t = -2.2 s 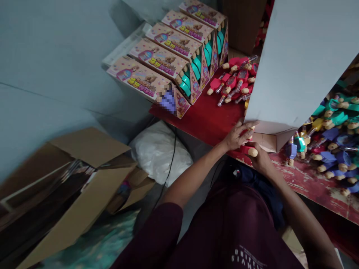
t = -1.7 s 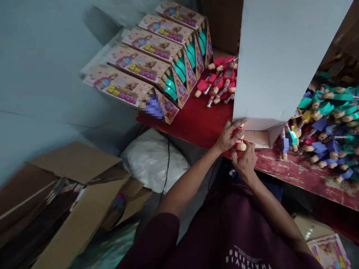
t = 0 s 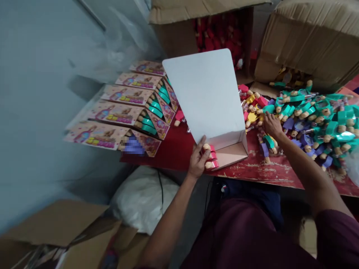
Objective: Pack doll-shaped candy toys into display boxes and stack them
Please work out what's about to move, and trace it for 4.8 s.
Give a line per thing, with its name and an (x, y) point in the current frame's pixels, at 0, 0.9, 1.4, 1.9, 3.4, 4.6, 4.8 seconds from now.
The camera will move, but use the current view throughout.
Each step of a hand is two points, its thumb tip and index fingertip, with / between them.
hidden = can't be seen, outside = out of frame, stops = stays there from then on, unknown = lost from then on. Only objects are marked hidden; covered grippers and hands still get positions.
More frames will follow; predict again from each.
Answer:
yellow candy toy: hidden hidden hidden (272, 122) (227, 158) (224, 152) (224, 152)
yellow candy toy: hidden hidden hidden hidden hidden (259, 119) (282, 130)
left hand: (208, 151)/(205, 138) (207, 153)/(209, 144) (207, 153)/(210, 145) (204, 155)/(207, 145) (214, 156)/(221, 146) (222, 158)/(225, 149) (223, 157)/(224, 151)
right hand: (264, 123)/(263, 117) (218, 151)/(229, 147) (217, 153)/(222, 144) (269, 128)/(275, 127) (233, 159)/(227, 155) (262, 123)/(263, 116) (292, 129)/(290, 125)

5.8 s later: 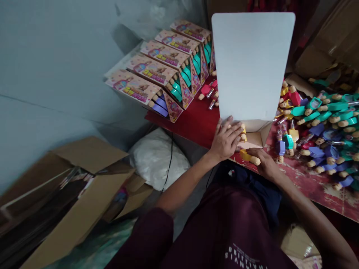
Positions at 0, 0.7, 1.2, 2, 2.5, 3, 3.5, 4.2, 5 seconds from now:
printed display box with white-lined lid: (247, 118) (245, 118) (246, 119) (246, 119) (251, 120) (249, 122) (250, 122) (233, 121) (231, 121)
yellow candy toy: (248, 157) (246, 151) (246, 151) (241, 145) stops
red candy toy: hidden hidden hidden hidden hidden hidden hidden (269, 114) (275, 154)
left hand: (240, 138)/(244, 129) (236, 137)/(244, 127) (237, 137)/(244, 128) (231, 138)/(228, 121) (232, 135)/(229, 121) (232, 131)/(227, 114) (235, 132)/(226, 115) (212, 131)/(207, 117) (219, 130)/(210, 114)
right hand: (253, 159)/(245, 152) (249, 152)/(241, 147) (248, 155)/(240, 150) (240, 148)/(242, 143) (280, 156)/(284, 152) (292, 170)/(291, 168) (290, 169)/(288, 167) (265, 116)/(274, 112) (280, 162)/(287, 156)

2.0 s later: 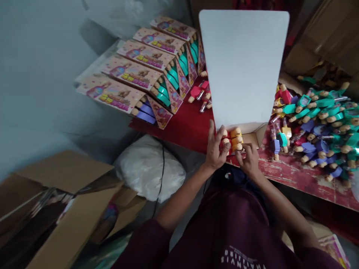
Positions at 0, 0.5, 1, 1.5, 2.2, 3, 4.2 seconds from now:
printed display box with white-lined lid: (242, 123) (245, 123) (241, 124) (243, 124) (225, 125) (226, 126) (223, 123)
yellow candy toy: (237, 147) (225, 153) stops
red candy toy: hidden hidden hidden hidden (270, 114) (274, 162) (229, 129)
left hand: (228, 144)/(223, 126) (228, 140)/(223, 125) (228, 136)/(221, 119) (231, 137)/(220, 119) (207, 138)/(200, 122) (214, 136)/(203, 120) (213, 137)/(200, 122)
right hand: (237, 151)/(238, 146) (276, 155)/(279, 151) (287, 167)/(286, 165) (286, 166)/(284, 164) (258, 116)/(267, 112) (278, 164)/(284, 157) (233, 138)/(233, 131)

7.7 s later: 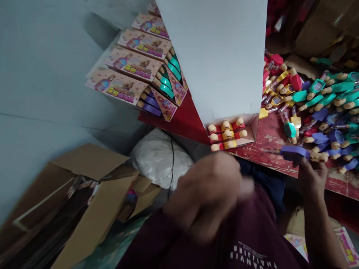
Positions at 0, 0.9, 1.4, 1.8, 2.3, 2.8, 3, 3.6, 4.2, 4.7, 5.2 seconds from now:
purple candy toy: (295, 153) (247, 152) (246, 150) (243, 141) (245, 138) stops
green candy toy: (290, 130) (290, 130) (290, 130) (290, 130) (292, 126) (301, 141) (274, 141) (253, 130) (251, 122) (251, 119) (251, 119)
left hand: (238, 169)/(256, 158) (239, 141)/(248, 130) (240, 141)/(248, 131) (239, 141)/(249, 132) (243, 143)/(250, 134) (242, 146)/(248, 128) (242, 146)/(249, 128) (241, 146)/(249, 128) (241, 146)/(249, 128) (243, 145)/(251, 127) (244, 145)/(248, 129)
right hand: (298, 158)/(301, 157) (254, 155)/(245, 148) (250, 149)/(242, 146) (244, 144)/(243, 137) (288, 132)/(293, 127) (300, 150)/(308, 137) (280, 150)/(275, 141) (255, 140)/(249, 137) (250, 124)/(248, 115) (283, 112)/(279, 109) (312, 96)/(312, 91)

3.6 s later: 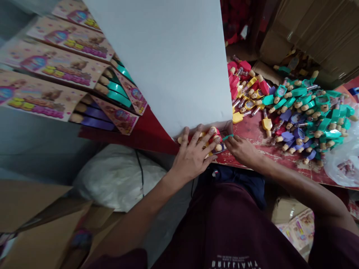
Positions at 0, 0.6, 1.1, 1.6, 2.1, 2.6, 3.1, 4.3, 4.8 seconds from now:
green candy toy: (228, 137) (224, 129) (225, 125) stops
green candy toy: hidden hidden hidden (272, 100) (281, 154) (272, 147) (233, 148) (227, 132) (227, 132)
left hand: (216, 156)/(222, 137) (216, 156)/(221, 137) (218, 155)/(224, 137) (218, 156)/(221, 138) (258, 161)/(262, 145) (233, 163)/(234, 150) (218, 147)/(223, 137) stops
right hand: (230, 147)/(225, 145) (224, 132)/(221, 123) (254, 117)/(251, 114) (277, 100)/(277, 96) (314, 147)/(293, 144) (272, 150)/(274, 143) (238, 150)/(232, 146) (246, 124)/(246, 119) (265, 100)/(266, 94)

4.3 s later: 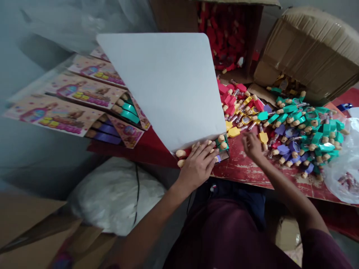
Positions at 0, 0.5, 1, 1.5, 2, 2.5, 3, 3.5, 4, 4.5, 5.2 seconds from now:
printed display box with white-lined lid: (200, 137) (200, 137) (200, 137) (200, 137) (200, 137) (200, 137) (200, 137) (200, 137) (215, 173) (202, 148) (210, 139)
green candy toy: hidden hidden (269, 158) (237, 164) (227, 160) (226, 157) (225, 151) (224, 155) hidden hidden hidden
left hand: (215, 159)/(219, 151) (214, 158)/(219, 148) (259, 170)/(261, 173) (214, 160)/(215, 144) (218, 158)/(223, 144) (218, 159)/(224, 144) (219, 159)/(225, 145) (106, 107)/(114, 99) (212, 198)/(208, 170) (205, 177)/(209, 166) (216, 170)/(219, 159)
right hand: (241, 138)/(241, 133) (259, 116)/(259, 110) (279, 159)/(266, 151) (240, 166)/(238, 159) (232, 160)/(226, 158) (228, 158)/(225, 155) (224, 156)/(226, 152) (247, 148)/(244, 136) (231, 170)/(223, 151) (211, 158)/(207, 138) (207, 156)/(208, 132)

